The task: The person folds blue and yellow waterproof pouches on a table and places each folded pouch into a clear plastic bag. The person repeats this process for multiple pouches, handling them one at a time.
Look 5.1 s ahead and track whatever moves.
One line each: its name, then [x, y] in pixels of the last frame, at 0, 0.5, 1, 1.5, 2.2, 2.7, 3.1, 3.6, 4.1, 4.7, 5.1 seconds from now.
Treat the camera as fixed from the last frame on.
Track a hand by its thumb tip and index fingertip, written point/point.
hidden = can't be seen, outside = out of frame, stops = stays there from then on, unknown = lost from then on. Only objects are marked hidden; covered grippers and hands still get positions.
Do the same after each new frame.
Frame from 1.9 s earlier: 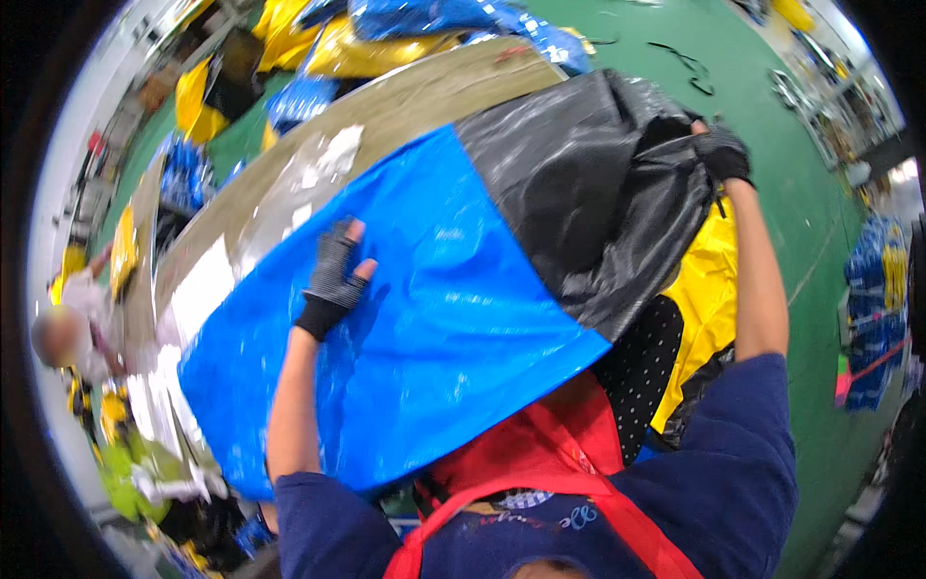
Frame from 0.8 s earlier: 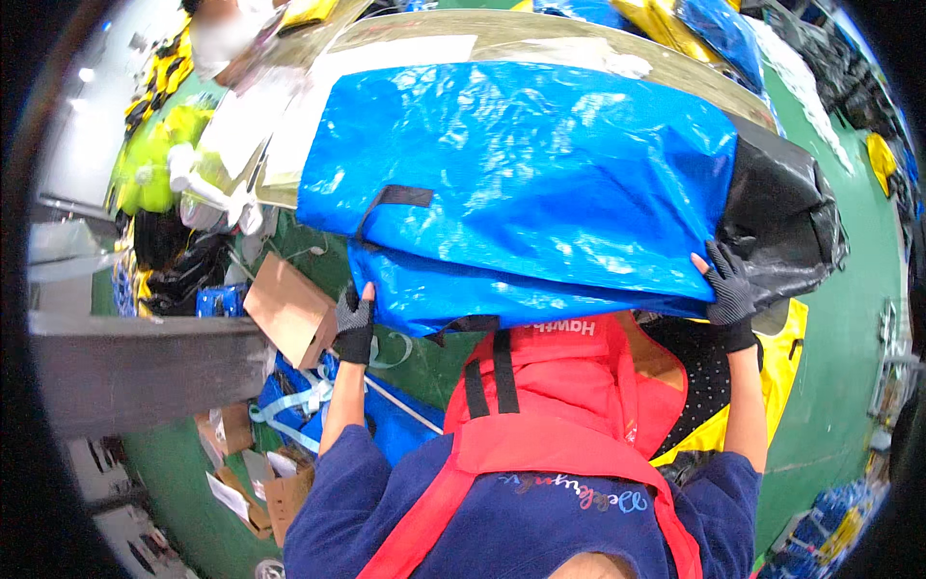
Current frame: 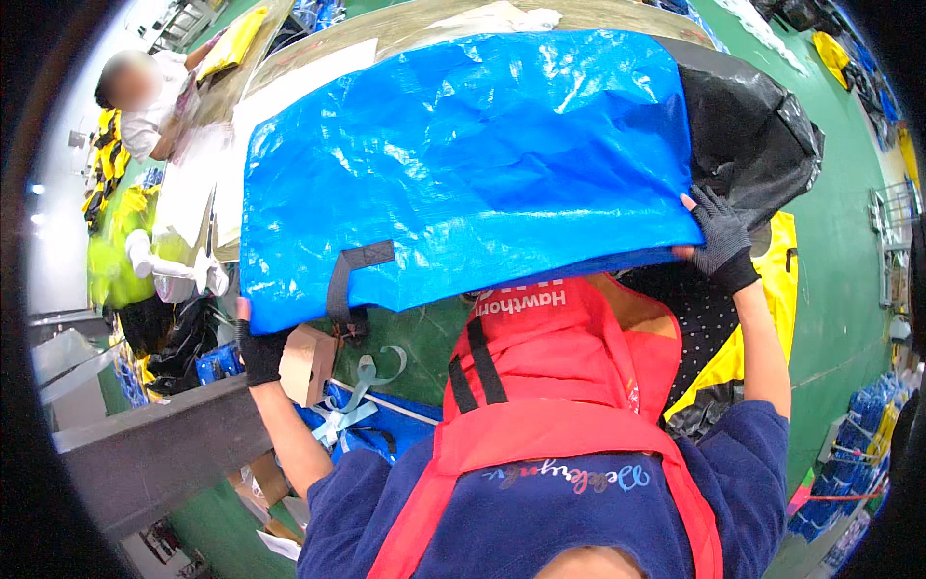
blue and black waterproof pouch: [514, 166] [559, 170] [610, 158] [616, 172] [553, 180] [517, 171] [556, 205] [622, 194] [635, 213] [624, 211] [584, 158]
left hand: [251, 296]/[263, 278] [340, 176]/[322, 143] [639, 165]/[656, 139] [708, 172]/[727, 148] [390, 242]/[420, 224] [237, 250]/[241, 239] [268, 220]/[244, 217] [634, 220]/[639, 160] [626, 235]/[632, 169] [692, 246]/[707, 201] [698, 231]/[707, 189]
right hand: [683, 237]/[685, 199] [709, 264]/[698, 236] [702, 283]/[698, 269] [733, 261]/[733, 247] [690, 150]/[709, 153] [729, 135]/[734, 139] [699, 174]/[710, 172] [777, 200]/[774, 127] [771, 251]/[771, 264] [811, 306]/[802, 290] [698, 208]/[725, 169]

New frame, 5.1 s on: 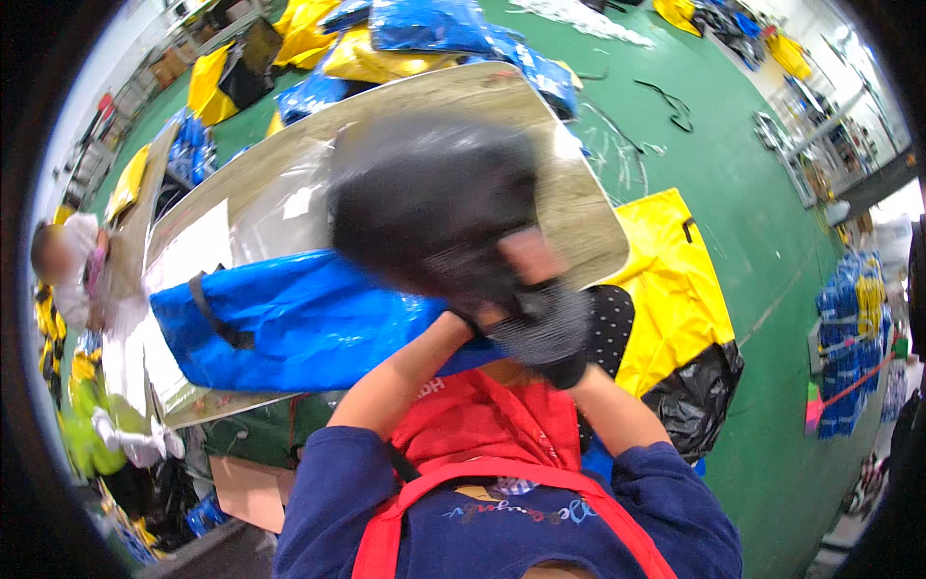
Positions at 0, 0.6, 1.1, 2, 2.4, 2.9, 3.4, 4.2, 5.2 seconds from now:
blue and black waterproof pouch: [391, 282] [352, 303] [359, 311] [350, 309] [354, 311] [396, 265] [432, 256] [462, 283] [457, 290]
left hand: [540, 286]/[537, 240] [403, 345]/[394, 299] [297, 282]/[269, 243] [188, 356]/[179, 369] [204, 387]/[195, 383] [324, 303]/[319, 274] [520, 261]/[519, 235] [472, 249]/[481, 198] [372, 249]/[366, 242]
right hand: [492, 293]/[504, 245] [459, 293]/[430, 256] [402, 337]/[386, 311] [337, 339]/[344, 279] [312, 343]/[311, 299] [319, 311]/[321, 274] [368, 326]/[369, 295] [534, 256]/[537, 236] [509, 238]/[526, 196]

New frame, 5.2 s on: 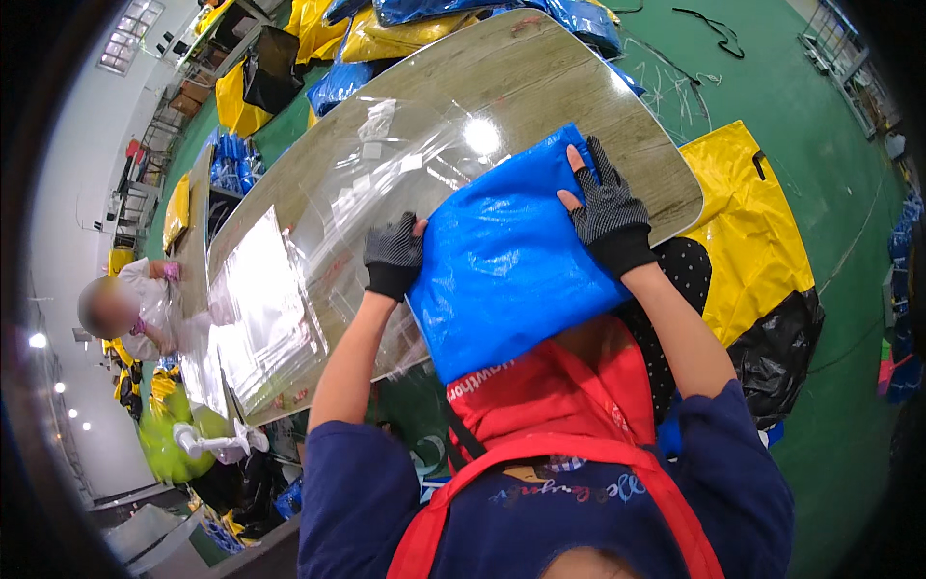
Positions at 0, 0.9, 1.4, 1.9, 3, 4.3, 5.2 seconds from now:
blue and black waterproof pouch: [518, 258] [562, 158] [567, 249] [611, 229] [638, 250] [479, 362] [483, 366]
clear plastic bag: [376, 210] [376, 210] [376, 210] [414, 247] [399, 264] [357, 256] [372, 237]
left hand: [424, 226]/[416, 220] [202, 232]/[277, 83] [565, 317]/[564, 257] [356, 252]/[329, 238] [462, 278]/[454, 246] [429, 330]/[401, 289] [419, 335]/[393, 302]
right hand: [566, 195]/[577, 147] [708, 245]/[714, 215] [627, 302]/[624, 278] [681, 278]/[682, 250] [706, 295]/[704, 271] [463, 188]/[469, 194] [475, 249]/[495, 230]

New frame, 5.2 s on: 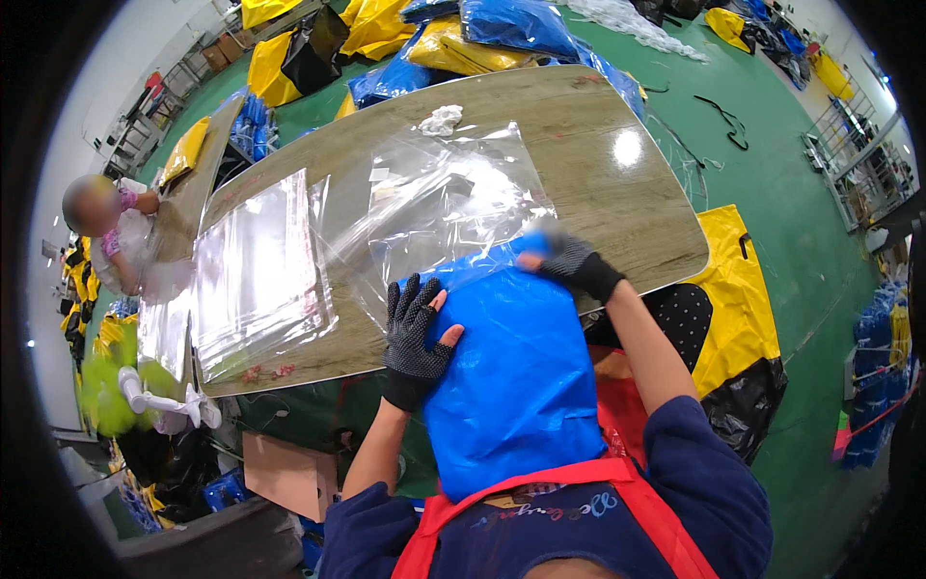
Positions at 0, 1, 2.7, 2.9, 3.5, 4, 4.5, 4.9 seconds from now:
blue and black waterproof pouch: [509, 369] [536, 364] [521, 363] [541, 361] [525, 357] [524, 360] [531, 337] [528, 275]
clear plastic bag: [460, 210] [519, 236] [523, 313] [541, 318] [519, 329] [520, 334] [524, 319] [521, 278]
left hand: [456, 326]/[436, 288] [479, 331]/[454, 304] [455, 322]/[456, 304] [487, 366]/[468, 330] [466, 374]/[460, 349] [486, 449]/[475, 408] [489, 464]/[482, 420] [552, 401]/[541, 388]
right hand: [527, 256]/[536, 248] [596, 350]/[589, 321] [597, 366]/[595, 359] [640, 289]/[616, 280] [587, 385]/[571, 363] [598, 438]/[584, 407] [624, 443]/[637, 361] [607, 307]/[633, 254]

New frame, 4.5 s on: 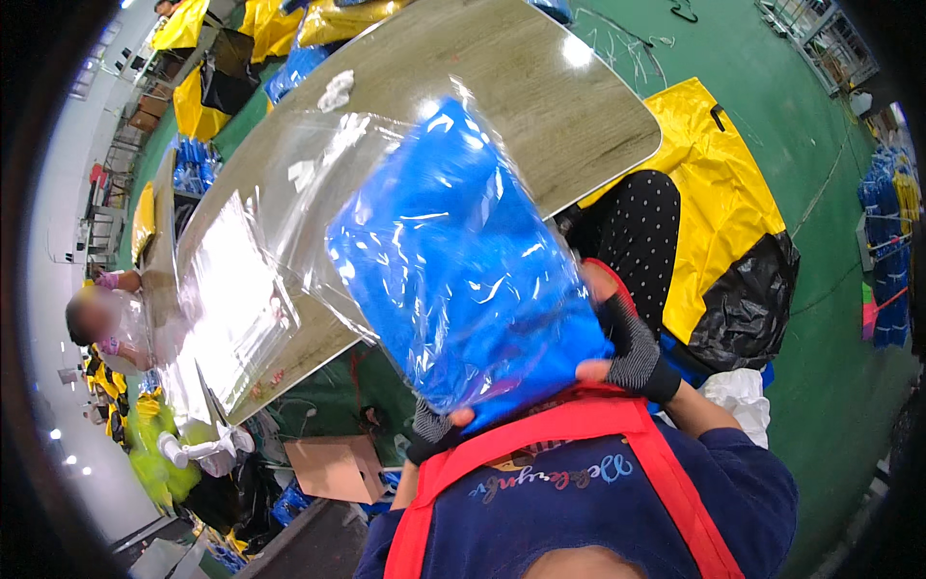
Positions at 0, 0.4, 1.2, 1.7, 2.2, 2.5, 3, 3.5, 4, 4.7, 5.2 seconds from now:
blue and black waterproof pouch: [466, 275] [409, 218] [452, 38] [412, 134] [519, 99] [482, 123] [485, 260] [483, 274] [469, 257] [474, 270] [394, 251]
clear plastic bag: [456, 258] [393, 226] [452, 38] [412, 134] [519, 99] [482, 123] [478, 248] [479, 259] [464, 243] [470, 258] [392, 242]
left hand: [469, 414]/[459, 369] [495, 341]/[483, 329] [518, 211]/[486, 172] [483, 243]/[441, 90] [311, 225]/[286, 143] [180, 258]/[236, 188] [354, 180]/[351, 174] [381, 179]/[392, 182] [359, 163]/[377, 164] [352, 172]/[366, 163] [227, 238]/[257, 215]
right hand: [583, 374]/[589, 271] [502, 227]/[526, 154] [628, 101]/[651, 71] [646, 169]/[691, 45] [676, 4]/outside [666, 4]/outside [497, 73]/[499, 87] [405, 190]/[424, 176] [367, 158]/[370, 151] [341, 156]/[335, 145] outside

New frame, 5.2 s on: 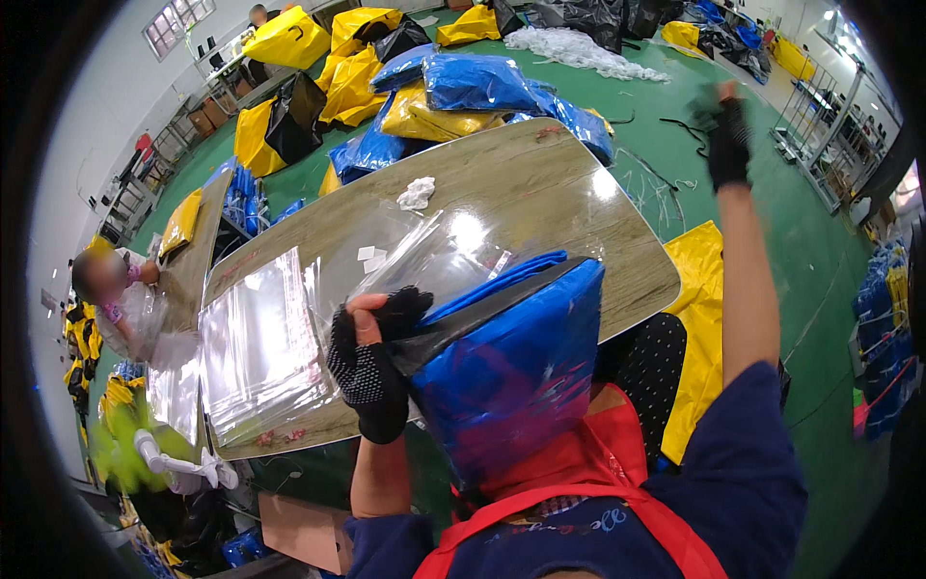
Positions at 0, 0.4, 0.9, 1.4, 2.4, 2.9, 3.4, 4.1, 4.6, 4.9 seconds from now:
blue and black waterproof pouch: [506, 362] [486, 351] [484, 336] [491, 358] [511, 389] [410, 177] [486, 85] stops
clear plastic bag: [506, 355] [485, 339] [484, 331] [491, 358] [511, 389] [410, 177] [486, 85] stops
yellow and black waterproof pouch: [702, 326] [702, 326] [702, 326] [702, 326] [702, 326] [702, 326] [706, 349] [753, 312] [542, 288] [483, 314]
left hand: [355, 307]/[383, 297] [345, 281]/[359, 275] [342, 285]/[363, 277] [382, 372]/[394, 369] [513, 411]/[507, 329] [314, 156]/[324, 154] [496, 185]/[495, 176] [610, 311]/[606, 291] [306, 258]/[305, 251] [230, 311]/[215, 301]
right hand: [730, 89]/[702, 82] [582, 208]/[556, 219] [607, 233]/[584, 228] [611, 323]/[606, 311] [564, 393]/[572, 330] [718, 296]/[711, 295] [635, 367]/[641, 363] [735, 283]/[735, 274] [423, 538]/[402, 529] [434, 434]/[414, 395]

